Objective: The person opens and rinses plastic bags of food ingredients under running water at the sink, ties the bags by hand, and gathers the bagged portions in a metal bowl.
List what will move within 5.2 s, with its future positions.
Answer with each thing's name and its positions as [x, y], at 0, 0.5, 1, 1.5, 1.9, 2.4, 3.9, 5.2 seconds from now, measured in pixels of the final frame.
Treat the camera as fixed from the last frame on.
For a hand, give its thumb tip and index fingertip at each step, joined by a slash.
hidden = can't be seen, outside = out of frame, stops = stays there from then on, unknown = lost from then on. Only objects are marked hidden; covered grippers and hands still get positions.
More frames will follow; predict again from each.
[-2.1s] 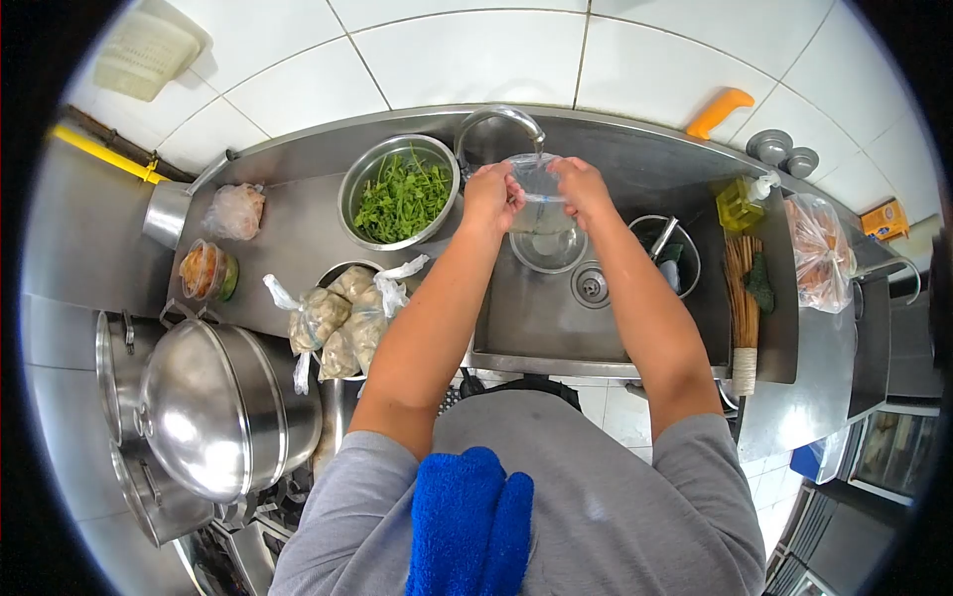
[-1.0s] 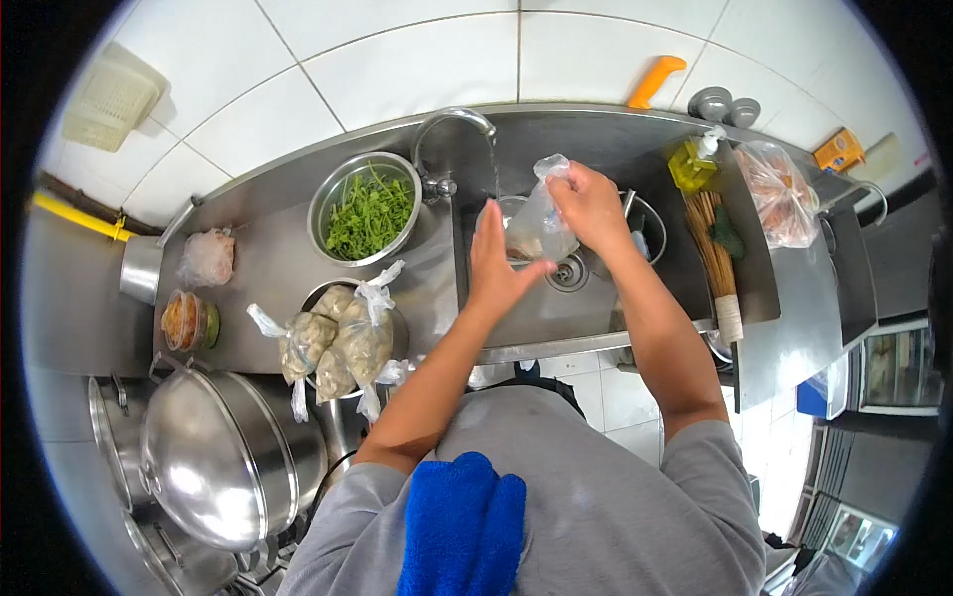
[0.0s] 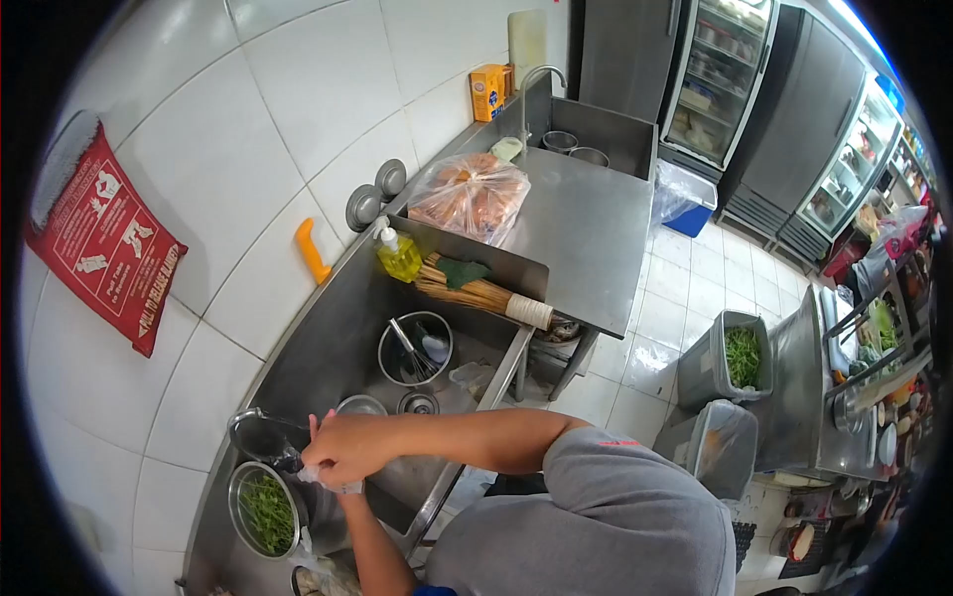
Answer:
clear plastic bag of pale food pieces: [331, 477] [372, 433] [385, 427] [396, 416] [382, 425] [372, 437] [370, 463] [339, 451]
left hand: [326, 430]/[328, 423] [349, 418]/[369, 410] [360, 409]/[379, 405] [370, 401]/[375, 398] [355, 406]/[370, 405] [342, 416]/[352, 408] [346, 435]/[348, 430] [347, 444]/[345, 448]
right hand: [330, 475]/[330, 469] [395, 453]/[387, 405] [413, 445]/[404, 409] [402, 413]/[384, 425] [416, 419]/[403, 411] [377, 413]/[368, 439] [383, 436]/[379, 431] [366, 420]/[374, 423]

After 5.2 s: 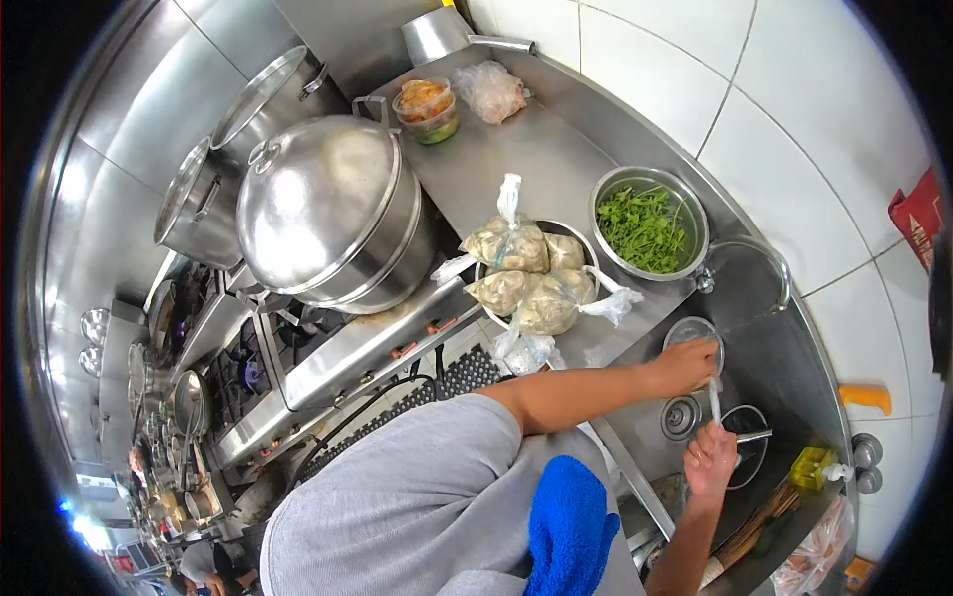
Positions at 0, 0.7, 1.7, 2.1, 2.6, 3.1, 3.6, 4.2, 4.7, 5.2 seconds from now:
clear plastic bag of pale food pieces: [703, 372] [696, 418] [666, 336] [646, 335] [647, 335] [639, 343] [644, 345] [652, 304] [568, 264] [566, 293]
left hand: [706, 384]/[702, 379] [695, 414]/[695, 409] [654, 332]/[656, 327] [645, 346]/[655, 335] [643, 342]/[653, 339] [636, 330]/[648, 327] [637, 345]/[647, 336] [631, 282]/[642, 282] [551, 288]/[573, 267] [604, 311]/[624, 275]
right hand: [723, 427]/[717, 438] [712, 397]/[711, 407] [654, 349]/[660, 346] [653, 349]/[650, 346] [647, 355]/[653, 348] [654, 325]/[650, 327] [651, 308]/[651, 316] [720, 292]/[714, 268] [609, 293]/[622, 271] [714, 483]/[721, 497]

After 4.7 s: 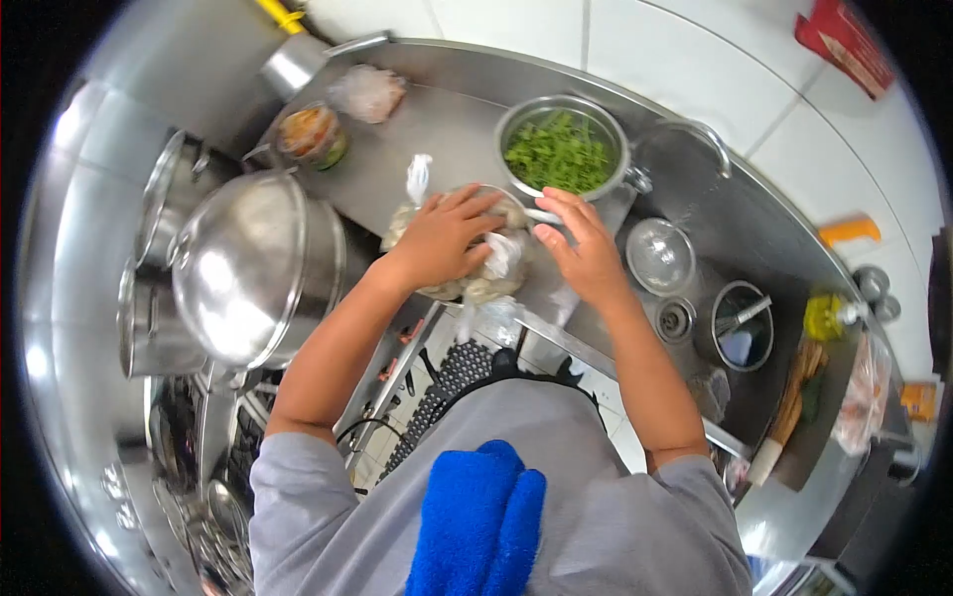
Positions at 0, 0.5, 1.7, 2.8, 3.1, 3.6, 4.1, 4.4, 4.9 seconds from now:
clear plastic bag of pale food pieces: [491, 221] [500, 251] stops
clear plastic bag of pale food pieces: [710, 393] [710, 393] [687, 246] [681, 228] [681, 229] [686, 244] [704, 260] [646, 279] [662, 253]
left hand: [484, 250]/[497, 221] [539, 250]/[545, 206] [687, 208]/[680, 214] [701, 175]/[689, 186] [701, 177]/[688, 189] [721, 205]/[705, 213] [695, 321]/[678, 224] [678, 277]/[675, 239] [679, 251]/[687, 228]
right hand: [540, 231]/[544, 204] [734, 370]/[748, 380] [717, 218]/[710, 223] [725, 183]/[708, 197] [722, 187]/[708, 199] [705, 235]/[714, 225] [725, 237]/[728, 232] [665, 265]/[667, 261] [707, 290]/[724, 266]

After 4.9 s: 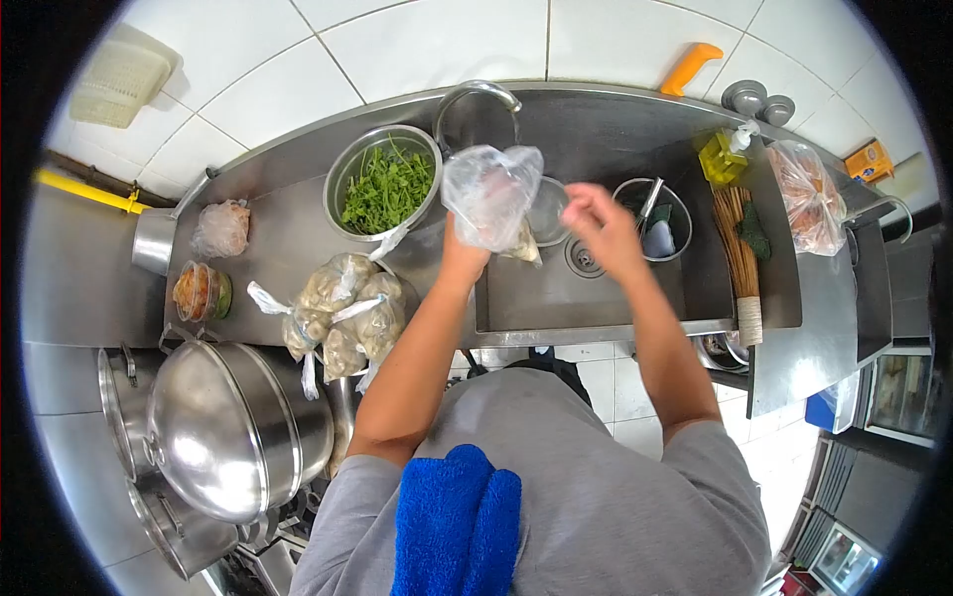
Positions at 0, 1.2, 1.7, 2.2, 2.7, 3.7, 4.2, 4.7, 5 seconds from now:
clear plastic bag of pale food pieces: [502, 216] [525, 219] [548, 237] [545, 230] [541, 226] [533, 289] [540, 259] [622, 232] [610, 293]
left hand: [509, 205]/[507, 180] [507, 180]/[526, 180] [548, 197]/[546, 196] [524, 196]/[532, 205] [523, 195]/[513, 192] [538, 273]/[529, 271] [541, 252]/[533, 246] [607, 200]/[615, 188] [606, 265]/[587, 254]
right hand: [562, 220]/[568, 187] [533, 273]/[555, 211] [571, 209]/[540, 207] [541, 250]/[552, 215] [556, 240]/[544, 231] [562, 261]/[560, 259] [603, 234]/[613, 248] [590, 241]/[577, 252] [585, 228]/[584, 235]

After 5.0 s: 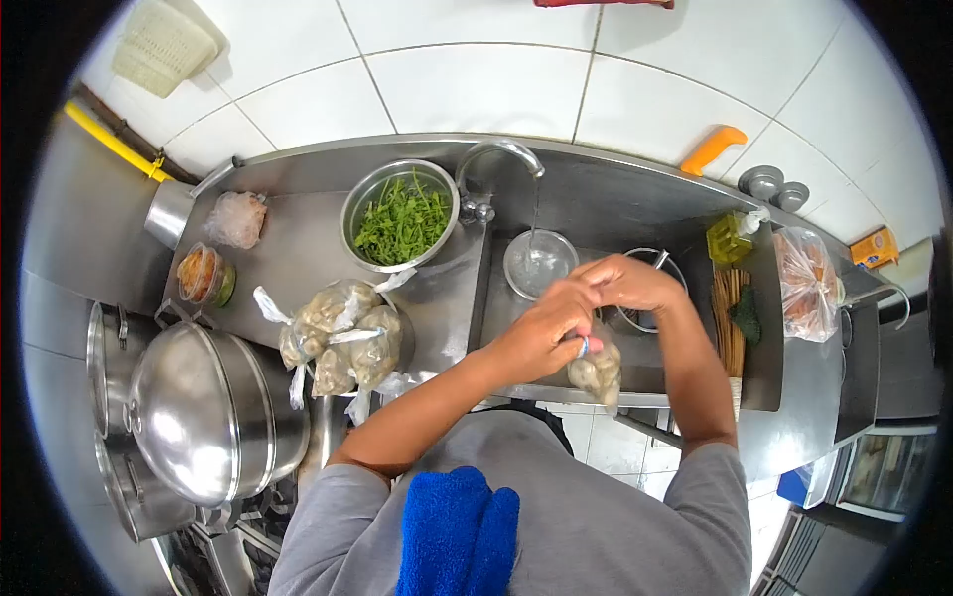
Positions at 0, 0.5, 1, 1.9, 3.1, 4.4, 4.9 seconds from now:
clear plastic bag of pale food pieces: [594, 367] [511, 307] [476, 283] [449, 294] [448, 301] [341, 332] [341, 332]
left hand: [595, 342]/[579, 330] [505, 296]/[503, 283] [465, 278]/[470, 269] [444, 300]/[455, 293] [457, 320]/[460, 309] [295, 356]/[282, 332] [280, 366]/[287, 360]
right hand: [582, 302]/[581, 307] [522, 290]/[531, 275] [471, 299]/[475, 289] [455, 316]/[454, 302] [448, 306]/[453, 310] [484, 230]/[472, 240] [463, 230]/[455, 237]

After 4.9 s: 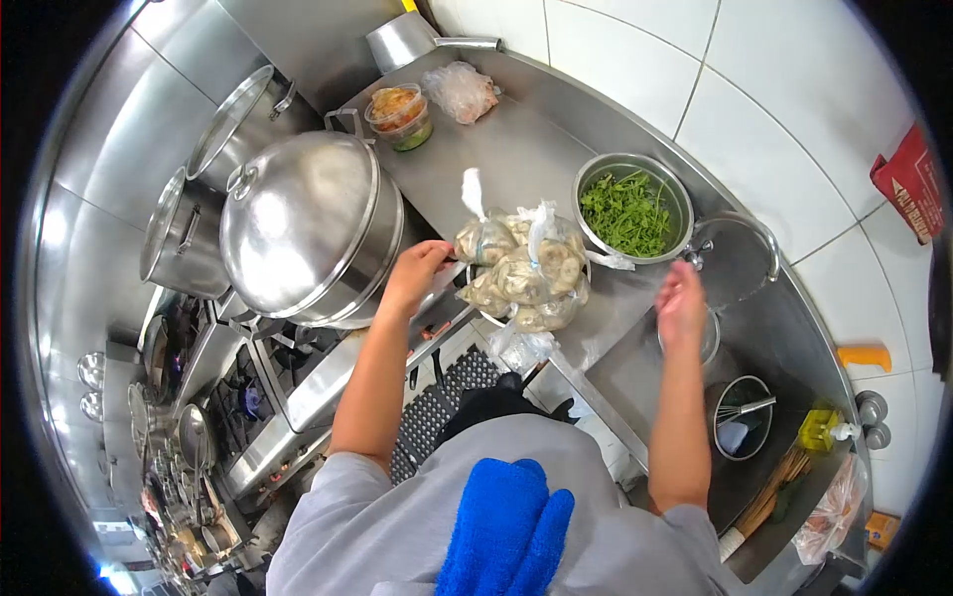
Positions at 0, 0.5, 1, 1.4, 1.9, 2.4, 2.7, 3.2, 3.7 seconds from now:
clear plastic bag of pale food pieces: [548, 298] [548, 298] [548, 298] [548, 298] [548, 298] [548, 298] [549, 308] [542, 313] [592, 517]
clear plastic bag of pale food pieces: [536, 268] [536, 268] [536, 268] [527, 269] [540, 266] [541, 282] [543, 281] [544, 284] [612, 489]
metal bowl of tied food bags: [527, 271] [527, 271] [525, 268] [524, 272] [524, 272] [518, 270] [524, 269] [526, 274] [612, 484]
left hand: [446, 249]/[454, 248] [472, 244]/[477, 238] [483, 223]/[489, 220] [493, 210]/[515, 213] [507, 214]/[521, 220] [471, 197]/[505, 208] [480, 201]/[506, 214] [488, 199]/[525, 212] [660, 419]/[668, 434]
right hand: [686, 268]/[673, 267] [592, 277]/[585, 271] [587, 281]/[589, 285] [544, 244]/[568, 215] [550, 229]/[557, 237] [597, 316]/[586, 316] [588, 291]/[581, 299] [578, 305]/[570, 313] [620, 526]/[606, 524]

